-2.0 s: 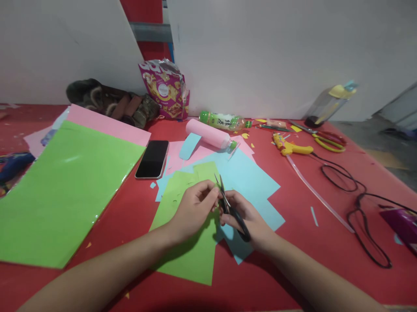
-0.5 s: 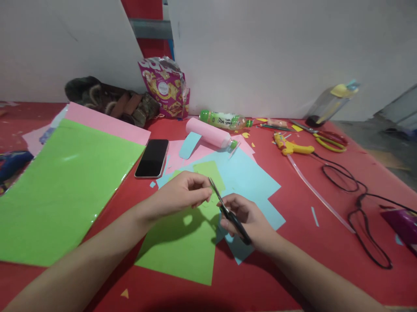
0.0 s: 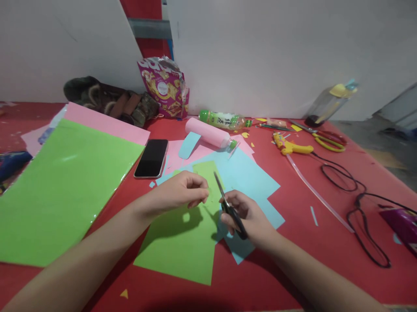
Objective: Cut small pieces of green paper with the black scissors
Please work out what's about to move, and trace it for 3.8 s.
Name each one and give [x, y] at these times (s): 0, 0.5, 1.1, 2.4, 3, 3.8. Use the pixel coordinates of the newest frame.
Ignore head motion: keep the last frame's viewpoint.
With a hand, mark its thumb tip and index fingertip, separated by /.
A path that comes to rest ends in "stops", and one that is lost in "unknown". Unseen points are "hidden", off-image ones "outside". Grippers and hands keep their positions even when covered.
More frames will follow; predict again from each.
black-handled scissors: [229, 207] [235, 207] [245, 196] [229, 210] [228, 209] [225, 214]
small green paper piece: [207, 198] [217, 220] [225, 205] [219, 192] [219, 191] [211, 194]
left hand: [208, 196]/[201, 203] [208, 222]/[203, 225] [222, 210]/[219, 217] [218, 189]/[214, 203] [217, 189]/[214, 202] [208, 195]/[203, 204]
right hand: [219, 215]/[223, 204] [214, 225]/[227, 200] [227, 201]/[240, 188] [224, 217]/[221, 204] [220, 215]/[220, 205] [216, 225]/[217, 211]

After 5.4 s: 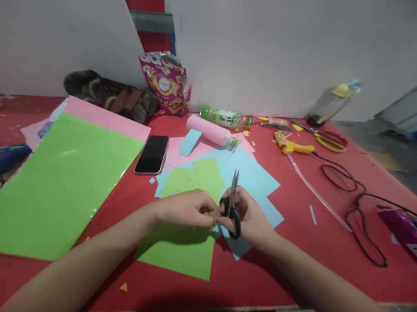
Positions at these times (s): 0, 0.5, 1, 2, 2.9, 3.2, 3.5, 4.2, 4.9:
black-handled scissors: [232, 205] [237, 198] [243, 193] [231, 208] [230, 206] [228, 208] [226, 211] [237, 201] [244, 196]
small green paper piece: [216, 218] [221, 207] [226, 199] [221, 191] [220, 189] [217, 190] [212, 191] [213, 204] [223, 203]
left hand: [209, 222]/[203, 229] [215, 210]/[213, 219] [223, 200]/[220, 210] [218, 191]/[215, 199] [215, 189]/[212, 198] [214, 189]/[211, 198] [208, 191]/[202, 199] [209, 202]/[205, 210] [216, 202]/[216, 212]
right hand: [214, 222]/[226, 199] [221, 207]/[232, 191] [226, 198]/[238, 185] [231, 219]/[223, 204] [228, 219]/[224, 204] [227, 221]/[223, 205] [221, 224]/[219, 208] [222, 210]/[229, 194] [225, 204]/[237, 189]

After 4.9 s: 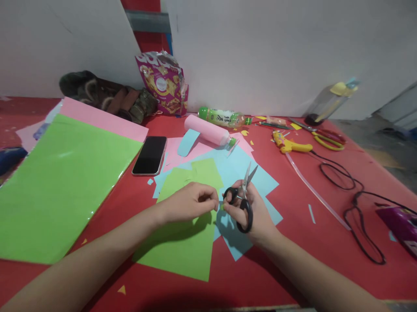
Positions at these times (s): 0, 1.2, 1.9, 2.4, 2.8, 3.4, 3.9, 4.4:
black-handled scissors: [242, 196] [245, 194] [242, 195] [232, 200] [228, 206] stops
small green paper piece: [221, 204] [225, 203] [223, 204] [218, 193] [216, 184] stops
left hand: [214, 203]/[214, 212] [220, 202]/[218, 214] [218, 203]/[219, 211] [215, 191]/[213, 200] [213, 180]/[211, 192] [214, 185]/[214, 196] stops
right hand: [223, 204]/[235, 189] [227, 202]/[236, 187] [224, 203]/[234, 188] [220, 207]/[225, 192] [230, 217]/[214, 198] [231, 221]/[216, 206] [229, 219]/[216, 206] [228, 218]/[215, 204]

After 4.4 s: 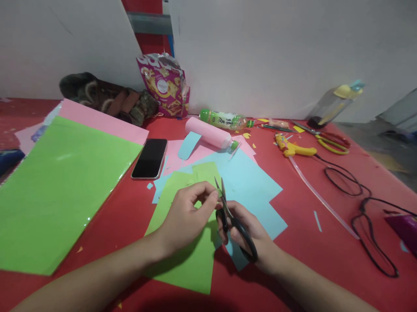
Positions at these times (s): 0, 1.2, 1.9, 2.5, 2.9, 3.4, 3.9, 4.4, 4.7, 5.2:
black-handled scissors: [230, 217] [229, 217] [231, 219] [228, 221] [227, 221] [225, 220] [240, 216] [238, 219] [245, 210] [247, 207]
small green paper piece: [220, 193] [219, 193] [221, 195] [218, 196] [215, 196] [213, 196] [217, 211] [219, 230] [222, 221] [223, 205]
left hand: [217, 193]/[216, 206] [216, 193]/[215, 206] [218, 196]/[216, 210] [215, 196]/[209, 207] [211, 196]/[208, 209] [210, 196]/[205, 208] [213, 209]/[206, 222] [209, 231]/[208, 243] [217, 220]/[220, 227] [219, 203]/[218, 214]
right hand: [232, 230]/[217, 213] [231, 231]/[218, 215] [237, 236]/[218, 214] [230, 236]/[216, 215] [228, 238]/[215, 217] [221, 236]/[214, 216] [229, 229]/[228, 203] [217, 236]/[224, 212] [223, 221]/[235, 201] [227, 214]/[234, 197]

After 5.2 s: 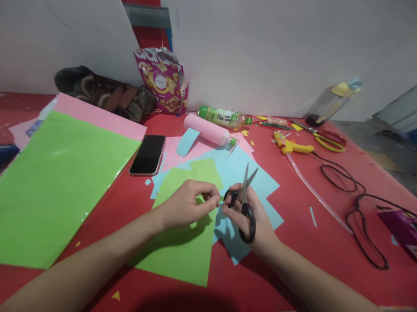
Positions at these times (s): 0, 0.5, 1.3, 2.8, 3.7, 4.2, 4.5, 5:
black-handled scissors: [244, 201] [230, 216] [230, 216] [227, 215] [234, 206] [233, 212] [241, 202] [248, 200]
small green paper piece: [220, 200] [220, 194] [221, 194] [218, 194] [215, 205] [215, 220] [222, 211] [227, 203]
left hand: [216, 198]/[215, 209] [214, 194]/[214, 205] [218, 194]/[219, 209] [213, 194]/[211, 206] [208, 206]/[204, 217] [206, 222]/[200, 233] [216, 212]/[215, 221] [224, 205]/[222, 216]
right hand: [224, 209]/[232, 192] [219, 227]/[216, 210] [219, 226]/[216, 211] [214, 227]/[216, 213] [216, 221]/[224, 198] [214, 226]/[222, 205] [221, 212]/[232, 195] [225, 204]/[238, 190]

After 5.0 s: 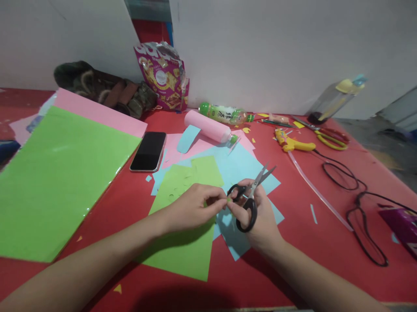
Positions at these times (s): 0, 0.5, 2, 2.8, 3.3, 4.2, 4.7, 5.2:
black-handled scissors: [250, 197] [228, 205] [231, 209] [230, 208] [230, 208] [227, 210] [224, 210] [238, 202]
small green paper piece: [229, 199] [218, 184] [221, 188] [220, 186] [220, 186] [217, 186] [212, 186] [217, 215]
left hand: [226, 202]/[223, 212] [214, 182]/[213, 194] [219, 188]/[219, 202] [218, 187]/[219, 202] [216, 186]/[218, 200] [212, 187]/[211, 200] [209, 187]/[205, 200] [206, 216]/[200, 225]
right hand: [227, 201]/[240, 187] [230, 221]/[216, 189] [235, 221]/[216, 198] [232, 222]/[216, 198] [233, 223]/[216, 197] [230, 227]/[215, 202] [222, 227]/[213, 203] [218, 219]/[228, 194]

